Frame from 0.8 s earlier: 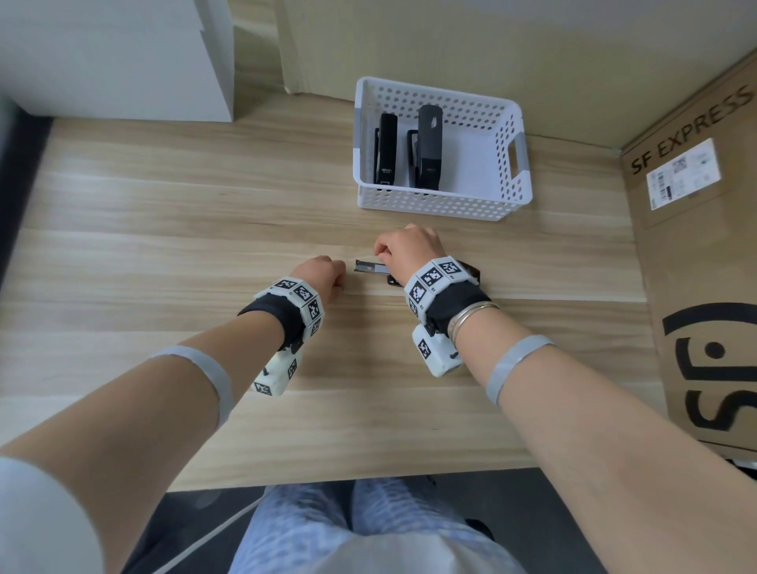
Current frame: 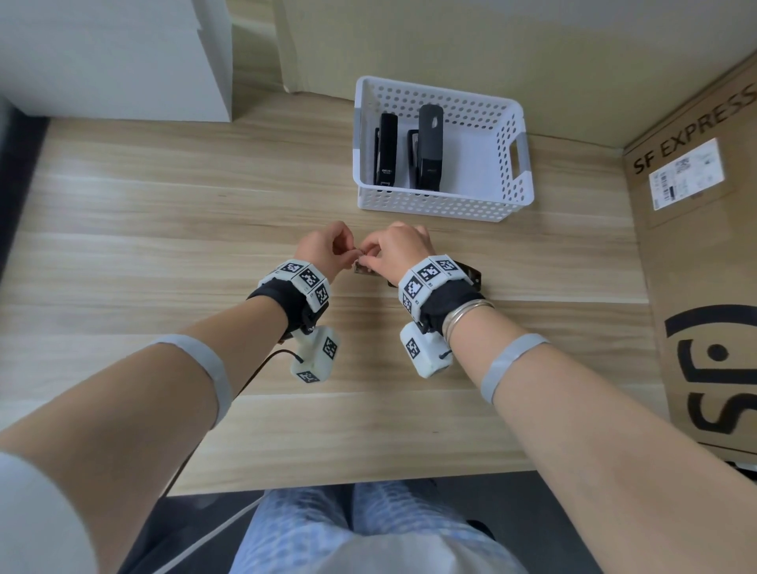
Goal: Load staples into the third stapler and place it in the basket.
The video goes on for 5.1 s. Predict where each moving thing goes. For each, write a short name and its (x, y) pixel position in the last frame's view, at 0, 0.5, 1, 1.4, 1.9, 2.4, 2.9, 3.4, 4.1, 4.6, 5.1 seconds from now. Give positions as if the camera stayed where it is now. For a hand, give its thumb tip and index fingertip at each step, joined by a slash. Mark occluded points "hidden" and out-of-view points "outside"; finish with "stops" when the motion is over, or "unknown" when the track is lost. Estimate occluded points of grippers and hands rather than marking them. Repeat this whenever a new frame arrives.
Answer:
black stapler with metal staple tray: (423, 275) (423, 273) (422, 272) (422, 273) (422, 274) (424, 273) (419, 275) (423, 273) (425, 273) (442, 274) (443, 275)
left hand: (354, 253)/(351, 251) (345, 255)/(344, 250) (349, 264)/(352, 262) (336, 263)/(345, 262) (261, 317)/(269, 303) (295, 280)/(310, 275) (353, 259)/(355, 251) (334, 262)/(343, 264) (344, 265)/(347, 270) (371, 266)/(371, 281) (398, 274)/(400, 284)
right hand: (358, 252)/(359, 249) (365, 256)/(366, 257) (365, 260)/(370, 266) (373, 259)/(372, 259) (377, 251)/(375, 259) (360, 254)/(360, 261) (358, 256)/(357, 253) (363, 257)/(364, 263) (374, 259)/(375, 257) (462, 297)/(460, 282) (471, 293)/(470, 287)

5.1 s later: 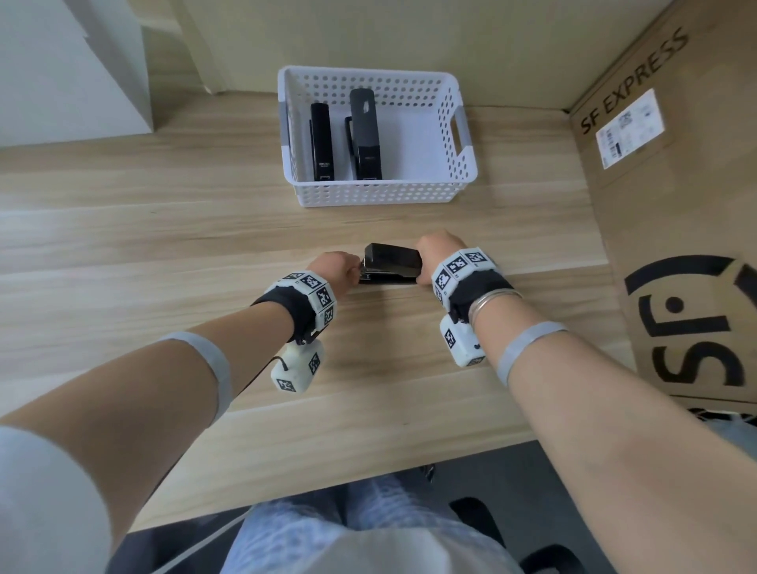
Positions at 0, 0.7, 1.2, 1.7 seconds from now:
black stapler with metal staple tray: (395, 264) (400, 228) (421, 113) (410, 133)
left hand: (348, 270)/(352, 280) (356, 222)/(364, 216) (300, 126)/(306, 121) (295, 125)/(302, 134)
right hand: (426, 278)/(425, 273) (395, 242)/(401, 212) (411, 96)/(434, 100) (401, 121)/(421, 122)

